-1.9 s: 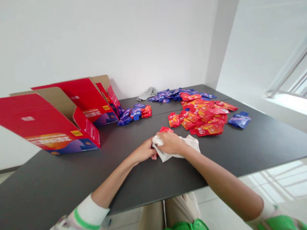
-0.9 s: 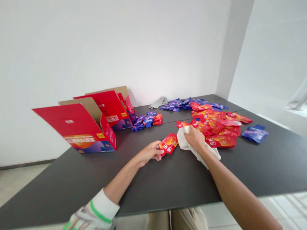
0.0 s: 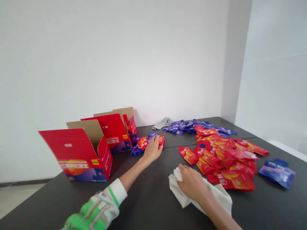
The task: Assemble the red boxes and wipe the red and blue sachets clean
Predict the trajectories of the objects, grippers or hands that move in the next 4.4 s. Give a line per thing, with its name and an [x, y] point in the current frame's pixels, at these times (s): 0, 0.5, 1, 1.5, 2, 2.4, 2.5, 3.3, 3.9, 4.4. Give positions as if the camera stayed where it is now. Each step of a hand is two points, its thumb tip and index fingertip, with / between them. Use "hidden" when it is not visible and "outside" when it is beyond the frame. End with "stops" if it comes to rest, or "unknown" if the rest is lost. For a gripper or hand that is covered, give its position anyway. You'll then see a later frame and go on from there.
white cloth: [194, 192] [196, 185] [196, 185] [189, 190] [192, 185] [190, 189] [185, 197] [177, 204] [183, 206] outside
blue sachet: hidden hidden hidden [172, 132] [152, 189] [155, 196] [156, 198] [151, 218] [142, 220] [140, 229]
left hand: [162, 146]/[160, 136] [190, 132]/[185, 123] [185, 126]/[186, 125] [166, 122]/[168, 125] [148, 204]/[159, 199] unknown
right hand: [181, 179]/[180, 171] [178, 180]/[173, 178] [179, 182]/[174, 177] [182, 178]/[179, 172] [186, 172]/[185, 166] [182, 175]/[183, 173] [179, 181]/[179, 179] [173, 184]/[175, 185] [174, 182]/[177, 183] [154, 217]/[154, 207]

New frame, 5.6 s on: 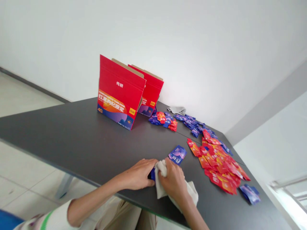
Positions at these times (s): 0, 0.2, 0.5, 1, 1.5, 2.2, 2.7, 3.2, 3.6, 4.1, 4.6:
white cloth: [172, 185] [173, 179] [173, 179] [164, 190] [173, 179] [175, 177] [181, 178] [180, 178] [186, 172] [195, 169] [193, 170]
blue sachet: [153, 174] [156, 172] [156, 173] [168, 166] [159, 170] [167, 171] [180, 158] [172, 117] [182, 120] stops
left hand: [154, 181]/[160, 170] [154, 182]/[160, 171] [154, 182]/[160, 170] [154, 181]/[160, 171] [155, 184]/[158, 171] [156, 184]/[160, 170] [156, 158]/[157, 153] [165, 115]/[165, 116] [171, 129]/[171, 119] [180, 167]/[183, 149] [174, 165]/[174, 156]
right hand: [163, 171]/[163, 165] [165, 170]/[165, 166] [164, 169]/[165, 164] [160, 173]/[160, 166] [165, 168]/[165, 164] [168, 165]/[169, 161] [180, 161]/[181, 160] [179, 161]/[180, 158] [189, 158]/[189, 158] [205, 156]/[202, 156] [199, 156]/[198, 156]

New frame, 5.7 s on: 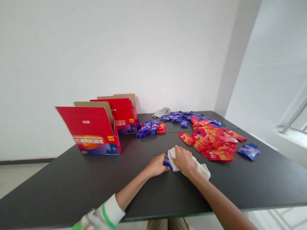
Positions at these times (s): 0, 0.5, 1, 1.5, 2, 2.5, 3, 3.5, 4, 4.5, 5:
white cloth: [188, 164] [189, 162] [196, 160] [194, 160] [193, 159] [193, 160] [192, 159] [190, 162] [192, 157] [194, 158] [198, 158]
blue sachet: [168, 162] [168, 163] [168, 156] [148, 126] [145, 122] [152, 125] stops
red sachet: [187, 139] [187, 139] [187, 139] [187, 139] [187, 139] [187, 139] [187, 139] [189, 138] [174, 150] [174, 157] [174, 156]
left hand: [169, 170]/[169, 161] [169, 170]/[169, 162] [162, 159]/[162, 155] [144, 126]/[145, 123] [140, 117]/[142, 112] [151, 119]/[152, 114] [170, 130]/[171, 123] [184, 138]/[186, 135] [168, 152]/[171, 148] [171, 158]/[172, 158] [169, 161]/[170, 151]
right hand: [175, 156]/[175, 153] [175, 157]/[175, 153] [191, 146]/[193, 147] [189, 148]/[191, 147] [187, 148]/[189, 147] [187, 148]/[188, 146] [186, 148]/[187, 146] [183, 151]/[184, 149] [186, 145]/[188, 144] [177, 153]/[178, 150] [183, 148]/[184, 146]

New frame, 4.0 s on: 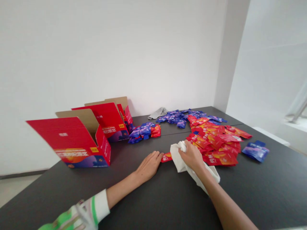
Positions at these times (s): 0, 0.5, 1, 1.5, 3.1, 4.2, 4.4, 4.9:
white cloth: [188, 164] [190, 164] [195, 165] [194, 165] [188, 169] [190, 161] [188, 158] [183, 160]
red sachet: [167, 157] [168, 166] [167, 165] [167, 166] [164, 170] [156, 160] [135, 155] [128, 141]
left hand: [160, 160]/[165, 154] [164, 166]/[165, 166] [162, 171]/[163, 158] [161, 176]/[163, 161] [164, 178]/[163, 156] [146, 164]/[145, 150] [128, 151]/[130, 137] [124, 131]/[127, 121]
right hand: [180, 150]/[183, 149] [171, 160]/[172, 156] [178, 154]/[179, 151] [172, 162]/[170, 157] [168, 164]/[169, 160] [181, 152]/[188, 151] [181, 156]/[185, 152] [178, 157]/[180, 156]

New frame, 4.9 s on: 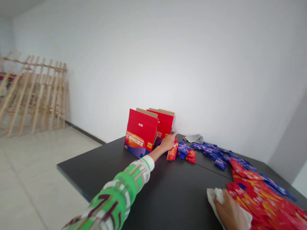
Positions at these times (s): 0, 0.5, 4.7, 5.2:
red sachet: [173, 151] [179, 164] stops
blue sachet: [221, 164] [221, 164] [194, 212] [197, 209]
left hand: [173, 140]/[178, 133] [181, 158]/[184, 150] outside/[198, 209] outside/[196, 202]
right hand: [217, 199]/[218, 199] [215, 200]/[214, 193] unknown

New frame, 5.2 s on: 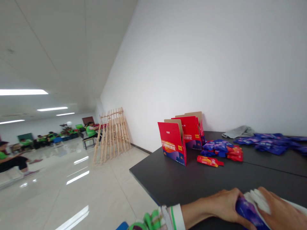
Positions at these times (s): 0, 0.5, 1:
blue sachet: [250, 212] [244, 222] [251, 208]

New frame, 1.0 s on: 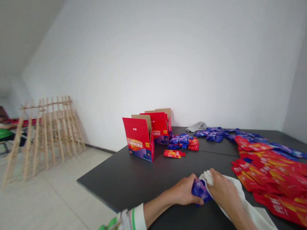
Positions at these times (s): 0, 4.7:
white cloth: [234, 194] [246, 206]

